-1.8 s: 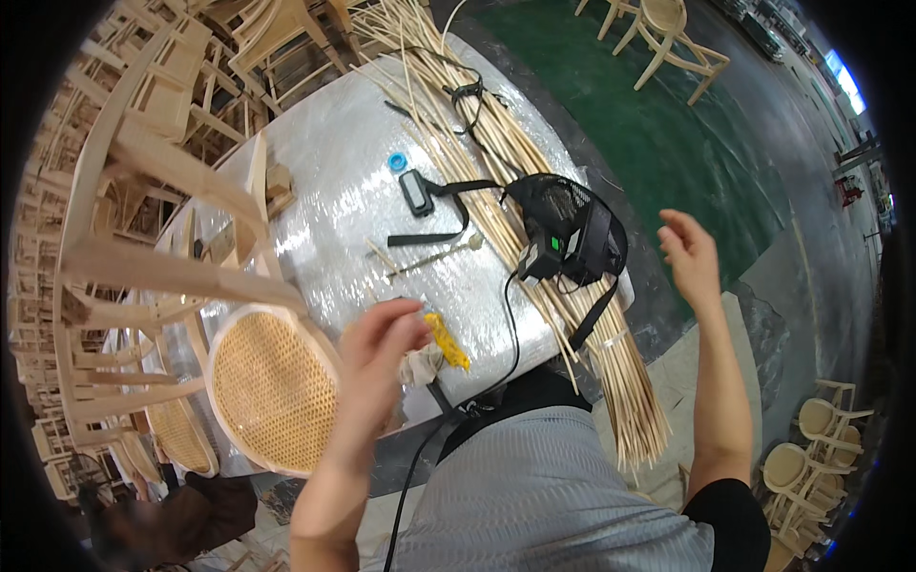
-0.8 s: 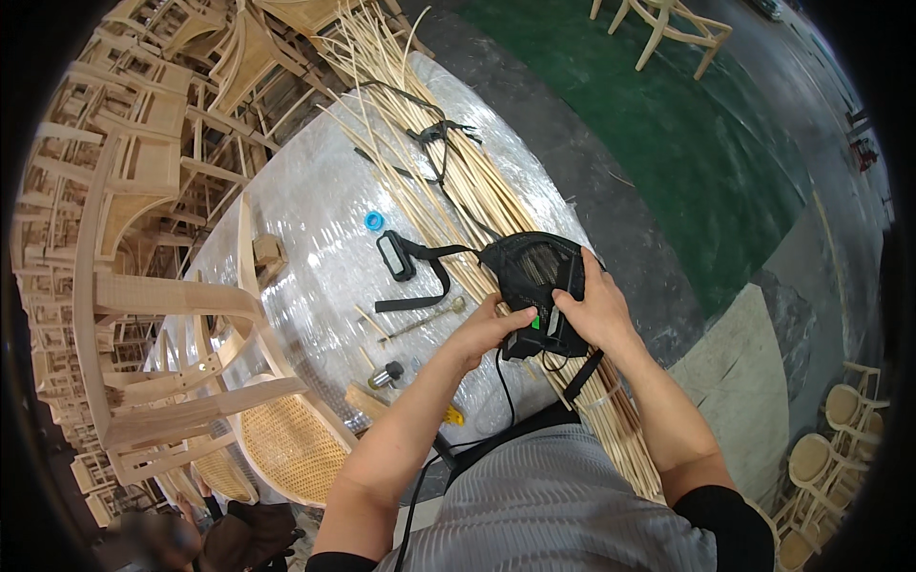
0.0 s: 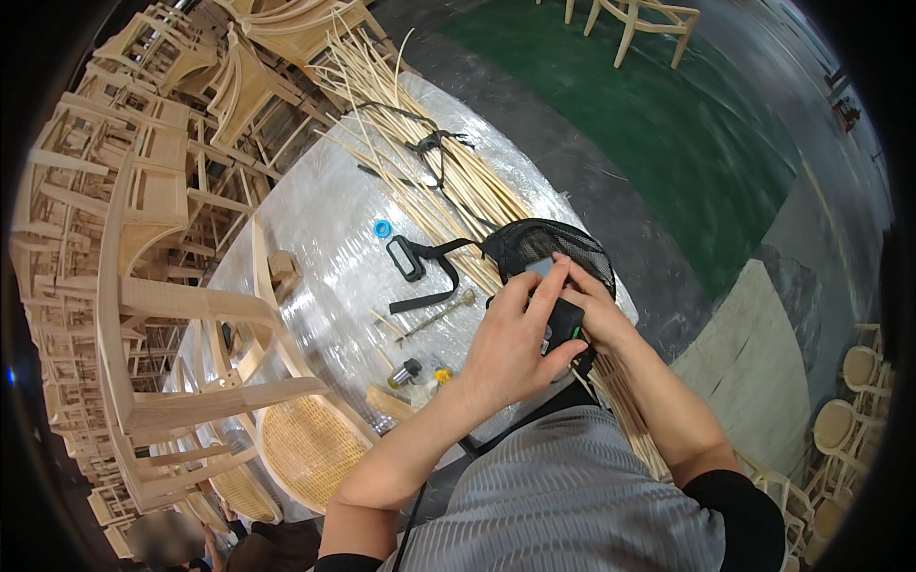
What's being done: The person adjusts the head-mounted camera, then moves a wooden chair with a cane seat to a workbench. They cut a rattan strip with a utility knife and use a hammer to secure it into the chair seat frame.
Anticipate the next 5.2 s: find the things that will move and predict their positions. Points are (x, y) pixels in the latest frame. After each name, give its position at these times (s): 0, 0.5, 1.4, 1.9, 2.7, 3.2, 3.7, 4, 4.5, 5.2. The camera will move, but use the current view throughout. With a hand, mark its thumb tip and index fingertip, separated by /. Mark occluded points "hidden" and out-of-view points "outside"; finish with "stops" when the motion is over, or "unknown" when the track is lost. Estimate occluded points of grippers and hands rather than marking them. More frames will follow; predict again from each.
black wired electronic device with battery pack: (555, 307) (564, 359) (542, 388) (532, 398) (506, 349) (471, 391) (451, 391) (433, 415) (400, 445) (421, 472)
left hand: (576, 348)/(558, 260) (586, 417)/(619, 324) (528, 429)/(534, 361) (521, 441)/(529, 358) (469, 444)/(473, 437) (422, 371)/(473, 343) (433, 380)/(463, 357) (404, 384)/(451, 358) (354, 415)/(398, 391) (376, 474)/(432, 412)
right hand: (552, 288)/(554, 255) (560, 321)/(539, 306) (544, 375)/(523, 382) (531, 368)/(507, 360) (507, 325)/(481, 296) (491, 376)/(464, 353) (473, 450)/(435, 386) (408, 461)/(386, 386) (396, 418)/(380, 390) (434, 424)/(422, 383)

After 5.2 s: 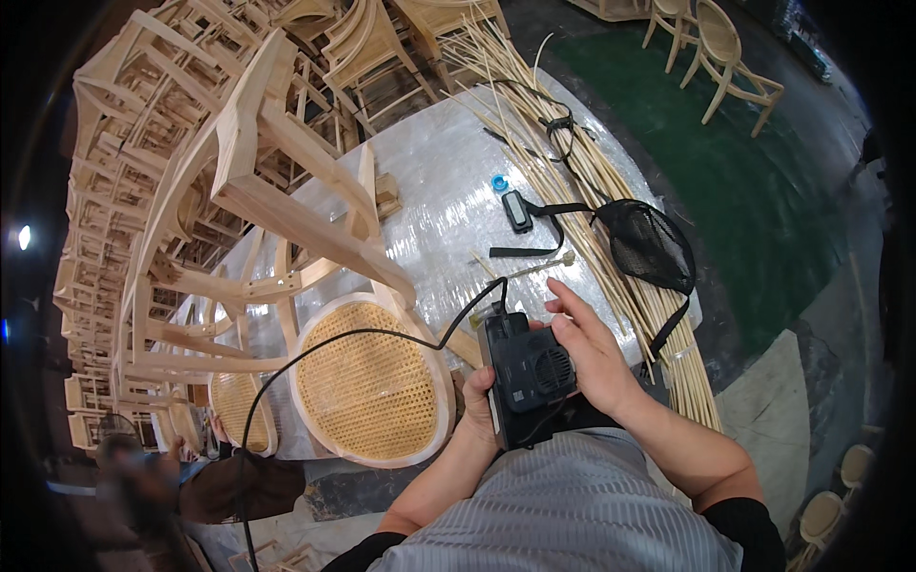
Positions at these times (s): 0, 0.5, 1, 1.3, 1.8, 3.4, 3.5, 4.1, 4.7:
black wired electronic device with battery pack: (525, 375) (537, 361) (554, 339) (568, 323) (580, 295) (543, 243) (546, 243) (636, 285) (568, 315)
left hand: (480, 366)/(537, 329) (497, 362)/(541, 319) (525, 340)/(549, 296) (544, 315)/(555, 285) (520, 285)/(558, 272) (554, 307)/(512, 229) (561, 315)/(527, 235) (596, 294)/(555, 239) (512, 288)/(562, 282)
right hand: (559, 318)/(548, 286) (605, 336)/(595, 311) (579, 359)/(601, 285) (560, 363)/(598, 278) (590, 345)/(625, 238) (550, 303)/(568, 255) (554, 301)/(571, 260) (634, 309)/(622, 268) (580, 354)/(567, 302)

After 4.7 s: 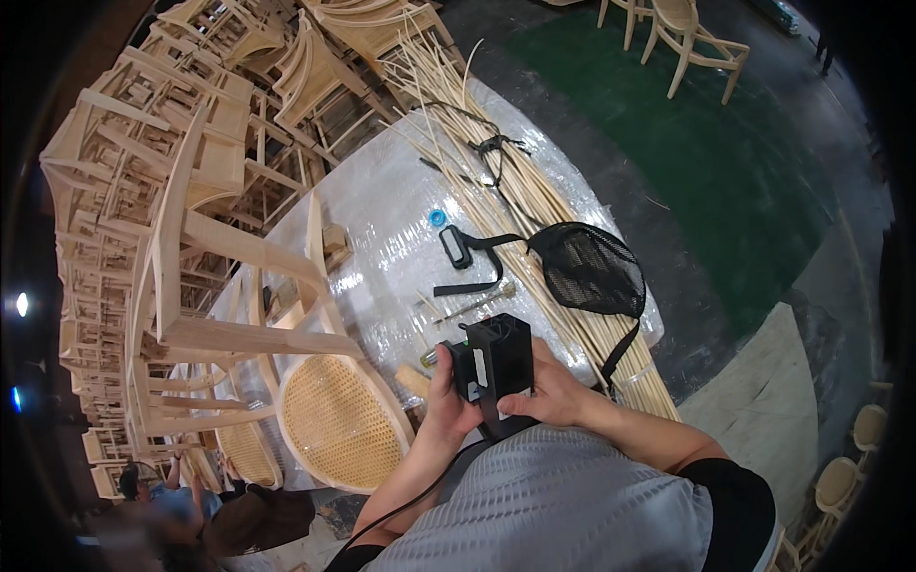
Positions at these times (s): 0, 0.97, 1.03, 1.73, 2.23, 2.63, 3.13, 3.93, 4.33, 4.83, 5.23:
black wired electronic device with battery pack: (492, 366) (459, 379) (455, 376) (465, 358) (487, 285) (489, 334) (523, 352) (540, 345) (539, 350) (541, 356) (544, 356)
black mesh waist bag: (588, 267) (588, 267) (589, 269) (542, 348) (535, 364) (535, 364) (534, 366) (536, 355) stops
left hand: (434, 346)/(490, 329) (435, 400)/(454, 373) (428, 396)/(449, 370) (458, 375)/(460, 309) (488, 288)/(482, 271) (491, 337)/(469, 319) (541, 359)/(497, 350) (546, 357)/(502, 332) (505, 361)/(489, 357) (514, 347)/(507, 347) (519, 352)/(514, 353)
right hand: (498, 409)/(492, 352) (640, 281)/(656, 269) (635, 287)/(650, 273) (572, 372)/(580, 357) (471, 423)/(473, 393) (536, 409)/(545, 399) (559, 345)/(563, 340) (547, 348)/(564, 333) (547, 349)/(562, 331) (553, 344)/(564, 329) (459, 267)/(460, 250)

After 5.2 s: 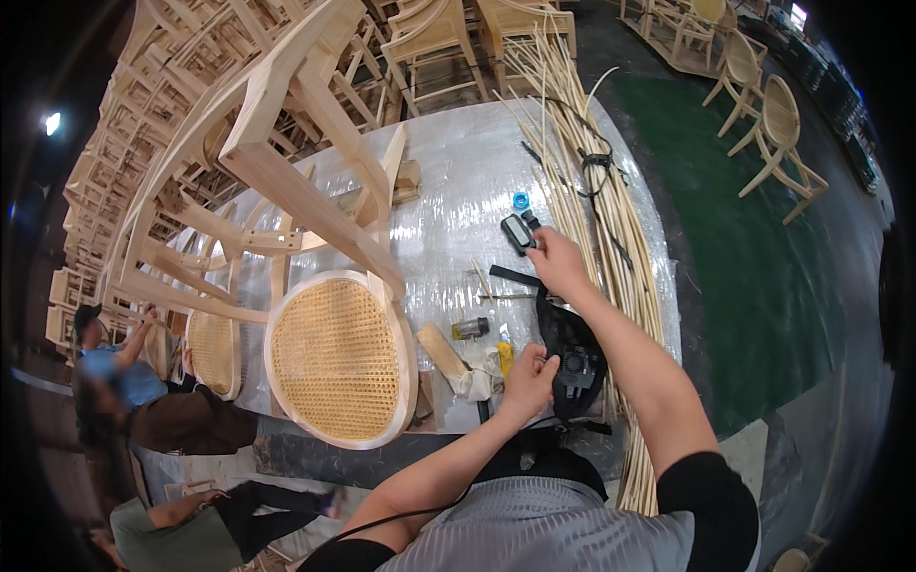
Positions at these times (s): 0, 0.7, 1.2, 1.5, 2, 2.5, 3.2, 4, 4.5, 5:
black mesh waist bag: (571, 357) (562, 367) (564, 366) (562, 361) (559, 360) (566, 355) (586, 366) (572, 337) stops
small black gadget with pale label: (518, 235) (571, 333) hidden hidden hidden hidden hidden hidden hidden hidden
left hand: (555, 356)/(547, 355) (541, 352)/(534, 353) (538, 352)/(530, 348) (544, 351)/(536, 347) (539, 300)/(547, 288) (540, 298)/(538, 296) (580, 347)/(587, 342) (524, 436)/(529, 426) (470, 489)/(487, 473) (379, 281)/(394, 270)
right hand: (527, 253)/(534, 238) (566, 345)/(579, 322) (562, 306)/(558, 299) (548, 305)/(547, 304) (553, 301)/(547, 296) (584, 394)/(581, 390) (601, 388)/(598, 378) (571, 410)/(591, 391) (574, 442)/(584, 426) (622, 480)/(625, 461)

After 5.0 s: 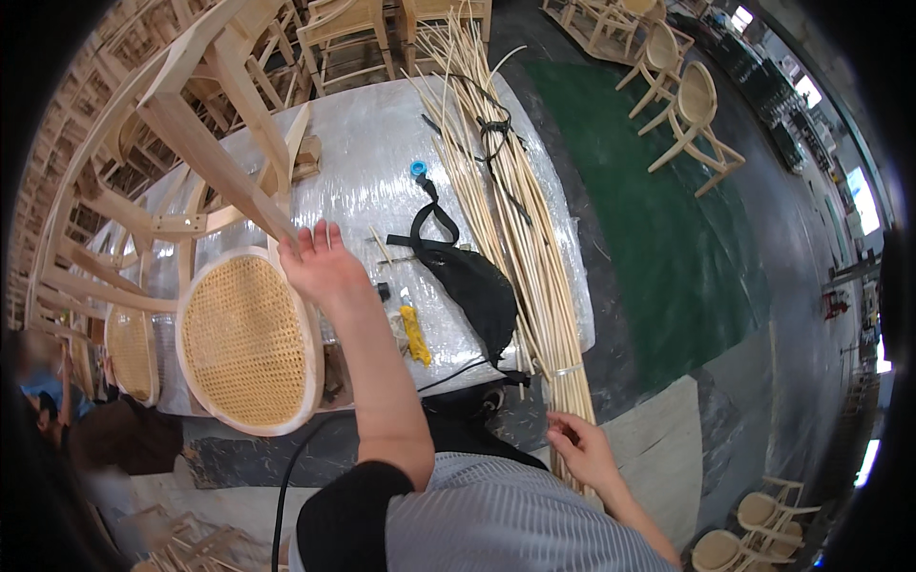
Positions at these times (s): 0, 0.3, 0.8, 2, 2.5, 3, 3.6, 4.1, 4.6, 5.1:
black mesh waist bag: (477, 292) (477, 292) (477, 292) (481, 285) (472, 378) (309, 548) outside outside hidden hidden
left hand: (284, 240)/(299, 231) (429, 221)/(418, 214) (489, 351)/(488, 360) (462, 364)/(460, 363) (425, 458)/(432, 436) (332, 545)/(306, 524) outside outside (361, 550)/(360, 542) (367, 548)/(365, 540)
right hand: (550, 434)/(550, 416) (609, 459)/(610, 446) (540, 437)/(537, 424) (436, 200)/(441, 215) (500, 220)/(482, 231) (286, 523)/(289, 520) outside (477, 415)/(484, 415) (469, 400)/(473, 401) (444, 390)/(445, 392)

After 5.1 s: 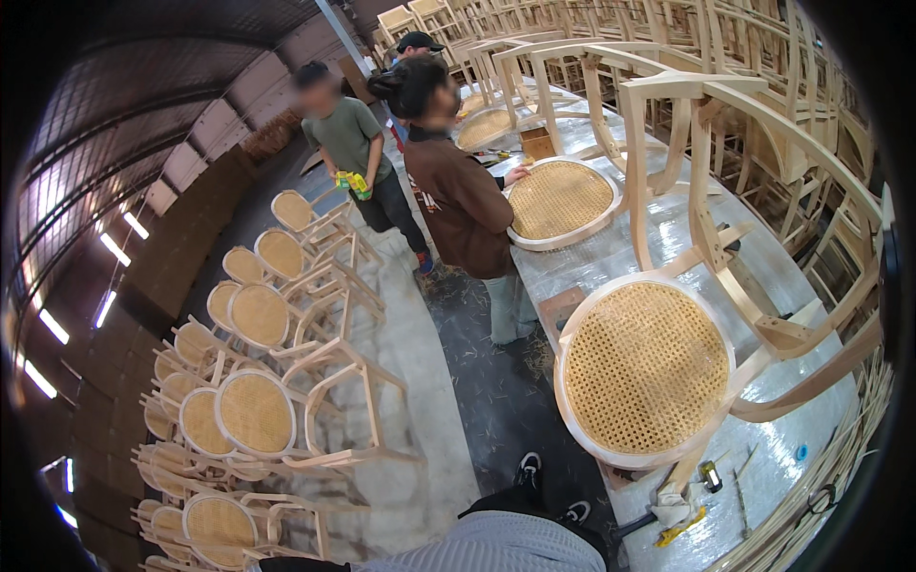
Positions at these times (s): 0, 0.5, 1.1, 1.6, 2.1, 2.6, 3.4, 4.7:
black mesh waist bag: hidden hidden outside outside outside outside (606, 531) (545, 545)
left hand: (441, 509)/(447, 503) (425, 534)/(431, 527) (430, 516)/(430, 507) (440, 483)/(439, 487) (465, 463)/(460, 468) (517, 476)/(519, 478) (542, 513)/(550, 499) (529, 553)/(545, 542)
right hand: (631, 560)/(627, 561) (632, 571)/(630, 570) outside outside outside outside (603, 529)/(607, 520) (544, 552)/(552, 531)

